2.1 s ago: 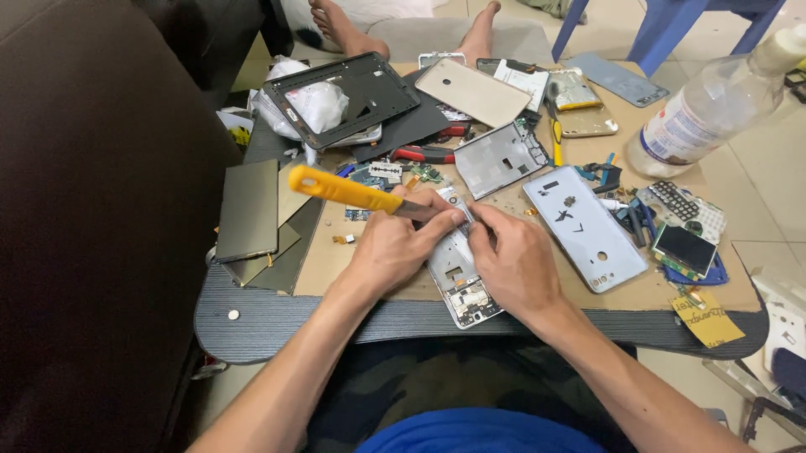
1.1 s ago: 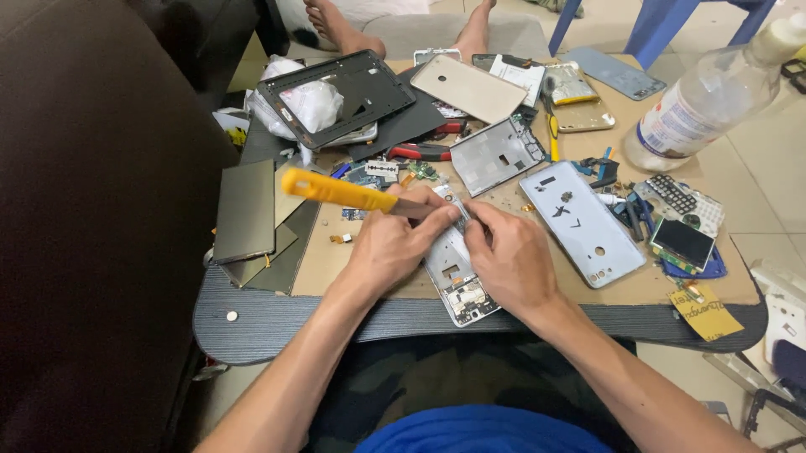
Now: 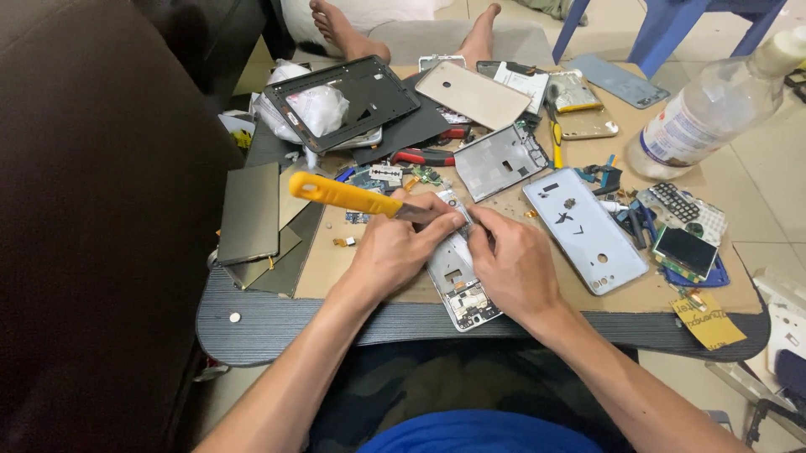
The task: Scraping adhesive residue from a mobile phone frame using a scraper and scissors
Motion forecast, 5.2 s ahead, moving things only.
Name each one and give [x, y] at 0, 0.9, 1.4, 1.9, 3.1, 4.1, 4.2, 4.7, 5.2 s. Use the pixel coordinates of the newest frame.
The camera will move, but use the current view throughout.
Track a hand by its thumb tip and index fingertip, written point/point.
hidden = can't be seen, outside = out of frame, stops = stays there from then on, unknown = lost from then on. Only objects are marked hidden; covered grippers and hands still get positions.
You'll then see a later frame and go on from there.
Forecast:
yellow-handled scraper: [369, 203] [364, 203] [368, 196] [367, 203] [340, 188] stops
left hand: [454, 220]/[457, 221] [452, 213]/[451, 214] [459, 218]/[459, 220] [455, 215]/[455, 218] [420, 188]/[429, 194] [425, 189]/[432, 196] stops
right hand: [478, 227]/[465, 216] [478, 227]/[464, 214] [477, 225]/[464, 216] [477, 224]/[462, 217] [457, 247]/[450, 226] [462, 226]/[460, 225] [462, 229]/[461, 227] [458, 226]/[471, 225] [459, 227]/[464, 225]

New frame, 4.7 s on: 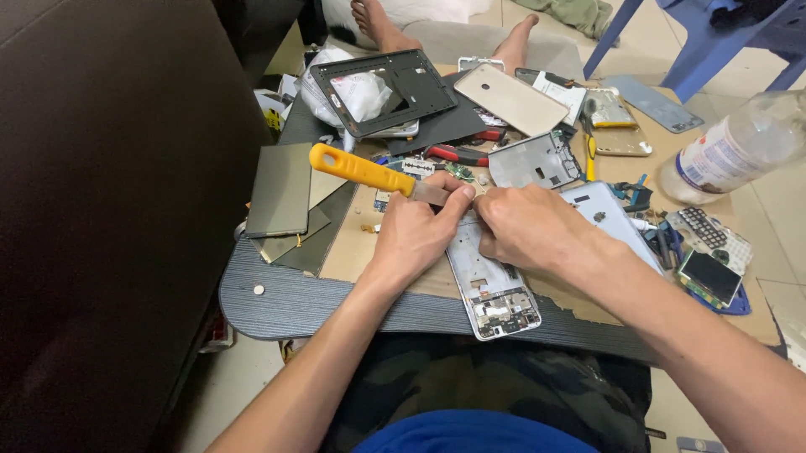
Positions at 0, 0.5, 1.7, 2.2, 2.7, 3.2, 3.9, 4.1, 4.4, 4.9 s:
yellow-handled scraper: [383, 179] [382, 179] [392, 186] [417, 205] [429, 206] [425, 204] [431, 202] [431, 198] [438, 190] [521, 134]
yellow-backed sandpaper sheet: [736, 355] [736, 355] [736, 355] [736, 355] [736, 355] [736, 355] [736, 355] [736, 355] [736, 355] [712, 320]
left hand: [465, 192]/[470, 197] [468, 194]/[472, 198] [481, 209]/[478, 209] [482, 231]/[486, 225] [483, 238]/[484, 242] [476, 225]/[481, 225] [481, 235]/[483, 240] [479, 231]/[483, 236] [484, 236]/[487, 248] [460, 190]/[460, 188]
right hand: [490, 232]/[503, 233] [492, 233]/[496, 231] [519, 222]/[528, 247] [492, 271]/[511, 237] [485, 266]/[512, 235] [487, 266]/[508, 234] [488, 265]/[509, 235] [488, 264]/[508, 233] [489, 260]/[512, 233] [683, 313]/[730, 320]

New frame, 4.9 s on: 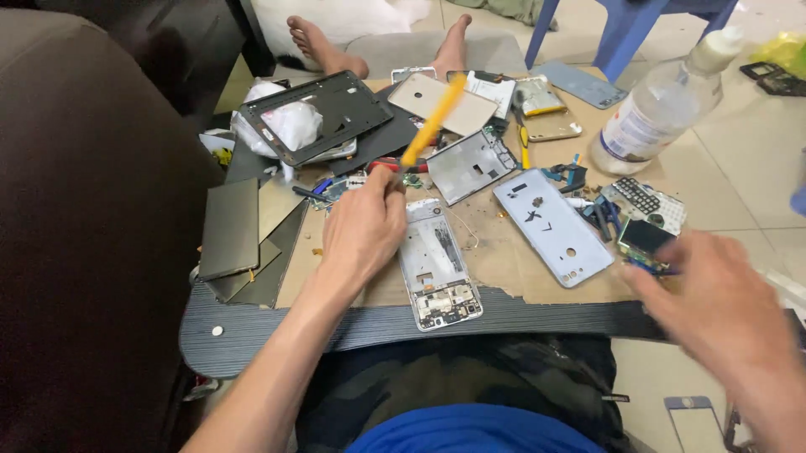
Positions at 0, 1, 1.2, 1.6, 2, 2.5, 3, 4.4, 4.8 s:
yellow-handled scraper: [424, 136] [440, 191] stops
yellow-backed sandpaper sheet: [641, 277] [573, 214] [529, 210] [510, 211] [504, 193] [490, 183] [497, 179] [498, 155] [451, 157]
red-handled scissors: hidden hidden hidden [383, 94] [383, 94] hidden hidden [432, 57] [431, 46]
black tablet frame: [315, 117] [315, 117] [314, 115] [314, 121] [316, 126] [292, 135] stops
white phone chassis with blue circuit board: [413, 74] [413, 74] [413, 74] [413, 74] [413, 74] [413, 74] [413, 74] [476, 63] [480, 92]
left hand: [393, 197]/[395, 194] [403, 185]/[412, 171] [408, 141]/[408, 119] [411, 155]/[404, 141] [402, 150]/[401, 157] [399, 92]/[402, 86] [392, 99]/[384, 87] [431, 67]/[420, 68] [435, 57]/[415, 64]
right hand: [628, 273]/[675, 272] [565, 222]/[569, 217] [534, 229]/[540, 229] [518, 221]/[517, 225] [510, 199]/[509, 208] [498, 192]/[496, 189] [504, 186]/[503, 194] [504, 155]/[503, 152] [460, 160]/[463, 158]

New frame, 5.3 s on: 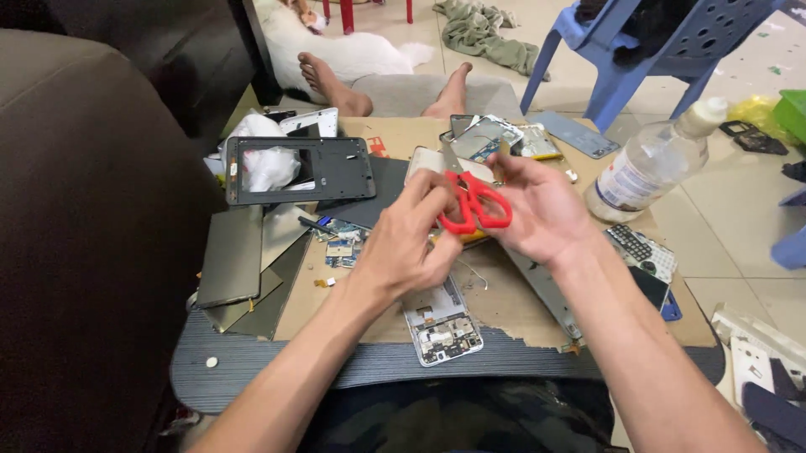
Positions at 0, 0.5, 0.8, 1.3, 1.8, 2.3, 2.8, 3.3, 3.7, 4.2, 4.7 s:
yellow-backed sandpaper sheet: [501, 156] [460, 161] [480, 164] [488, 179] [492, 199] [530, 210] [565, 220] stops
small yellow sandpaper strip: hidden hidden hidden hidden [466, 199] [431, 233] [421, 237] [431, 226] [433, 276] [425, 269] [445, 290]
red-handled scissors: [466, 191] [409, 181] [419, 199] [452, 258] [454, 262] [387, 210] [377, 209] [375, 210] stops
left hand: [457, 232]/[455, 222] [454, 226]/[413, 207] [448, 272]/[418, 219] [456, 307]/[428, 291] [452, 311]/[438, 303] [377, 257]/[352, 230] [366, 236]/[356, 220] [399, 257]/[391, 247] [435, 300]/[442, 262] [419, 276]/[423, 274] [437, 298]/[431, 302]
right hand: [507, 161]/[491, 157] [463, 167]/[447, 162] [492, 166]/[489, 175] [491, 182]/[493, 196] [482, 207]/[486, 221] [501, 214]/[510, 201] [432, 233]/[444, 217] [442, 213]/[443, 203] [450, 259]/[443, 252] [431, 297]/[449, 268] [450, 285]/[448, 264]

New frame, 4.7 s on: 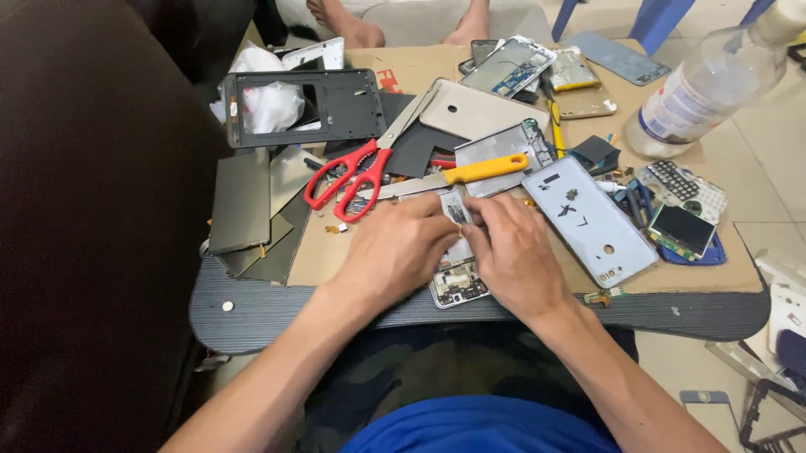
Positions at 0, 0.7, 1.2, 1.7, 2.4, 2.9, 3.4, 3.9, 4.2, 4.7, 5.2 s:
small yellow sandpaper strip: [458, 229] hidden hidden hidden hidden [435, 210] [444, 216] [457, 228] [454, 220] stops
left hand: [450, 239]/[443, 243] [434, 219]/[425, 229] [436, 223]/[439, 236] [433, 227]/[437, 234] [435, 227]/[439, 234] [434, 224]/[423, 225] [423, 231]/[439, 223] [447, 246]/[446, 250] [434, 231]/[441, 231] [433, 222]/[436, 225] [437, 223]/[440, 226]
right hand: [464, 226]/[463, 205] [472, 219]/[458, 202] [471, 220]/[459, 206] [471, 219]/[458, 204] [472, 220]/[458, 204] [485, 234]/[477, 206] [480, 233]/[465, 222] stops

